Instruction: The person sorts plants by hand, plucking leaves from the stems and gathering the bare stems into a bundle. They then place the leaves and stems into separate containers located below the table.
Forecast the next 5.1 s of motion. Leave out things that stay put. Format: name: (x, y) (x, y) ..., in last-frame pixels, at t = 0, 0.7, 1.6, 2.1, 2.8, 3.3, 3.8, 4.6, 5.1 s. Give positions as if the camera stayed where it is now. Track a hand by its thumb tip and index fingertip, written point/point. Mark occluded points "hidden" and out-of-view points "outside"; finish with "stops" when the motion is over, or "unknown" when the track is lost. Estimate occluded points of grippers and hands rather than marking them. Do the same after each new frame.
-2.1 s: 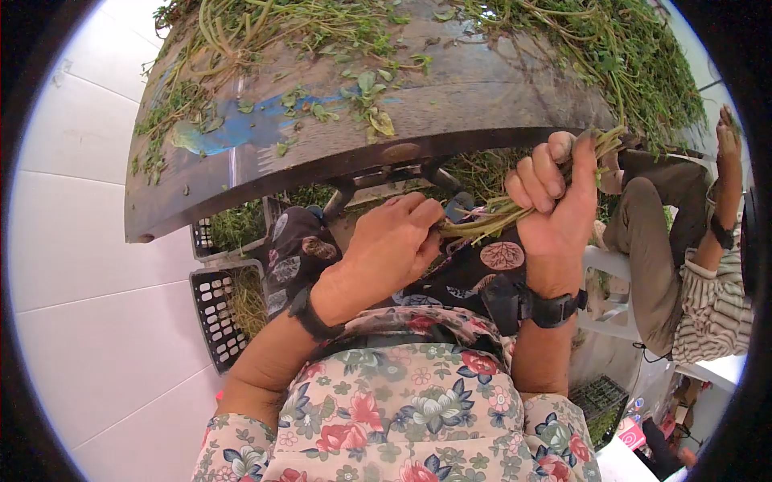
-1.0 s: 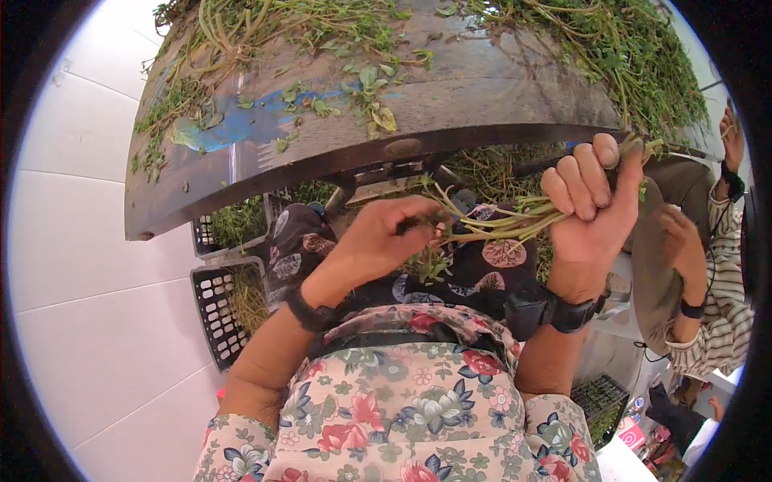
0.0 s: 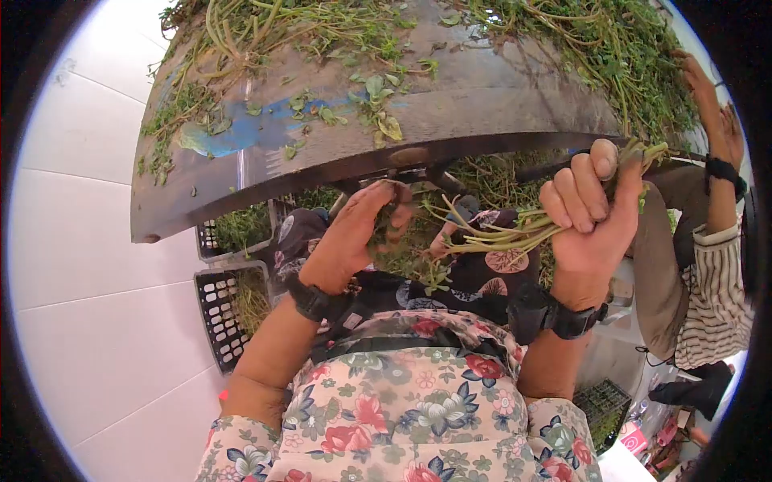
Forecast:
bundle of green stems: (543, 219) (531, 222) (567, 204) (570, 204) (572, 204) (577, 206) (569, 216) (592, 227) (600, 232)
handful of plucked leaves: (392, 223) hidden (424, 237) (421, 250) (451, 250) (403, 300) (453, 229) (241, 184) (121, 275)
left hand: (400, 205)/(410, 199) (411, 194)/(407, 204) (426, 251)/(438, 218) (439, 239)/(445, 241) (470, 299)/(455, 297) (420, 285)/(418, 297) (452, 237)/(461, 221) (238, 156)/(265, 163) (98, 239)/(108, 237)
right hand: (638, 154)/(610, 173) (618, 149)/(591, 173) (659, 166)/(640, 178) (660, 168)/(641, 179) (635, 171)/(622, 177) (632, 192)/(619, 205) (641, 170)/(630, 181) (662, 195)/(654, 203) (669, 199)/(659, 218)

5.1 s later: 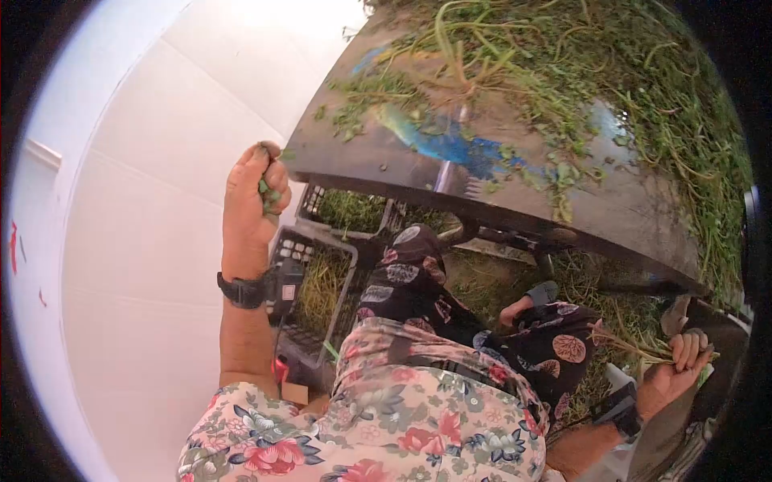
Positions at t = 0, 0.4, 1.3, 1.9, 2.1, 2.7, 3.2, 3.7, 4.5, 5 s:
bundle of green stems: (651, 353) (645, 351) (585, 295) (574, 289) (575, 290) (562, 239) (432, 190) (310, 236) hidden hidden
handful of plucked leaves: (268, 190) (271, 230) hidden hidden hidden hidden hidden hidden hidden hidden
left hand: (263, 146)/(274, 151) (263, 200)/(268, 203) (562, 311)/(569, 256) (567, 305)/(550, 311) (573, 302)/(563, 313) (566, 259)/(563, 271) (406, 161)/(431, 176) (309, 251)/(317, 256) (255, 206)/(257, 200) (390, 136)/(390, 125)
right hand: (709, 345)/(697, 357) (713, 330)/(700, 343) (563, 282)/(565, 277) (692, 298)/(679, 298) (633, 303)/(625, 290) (665, 303)/(652, 277) (567, 313)/(562, 310) (592, 306)/(586, 312) (589, 313)/(589, 317) (602, 318)/(597, 321)

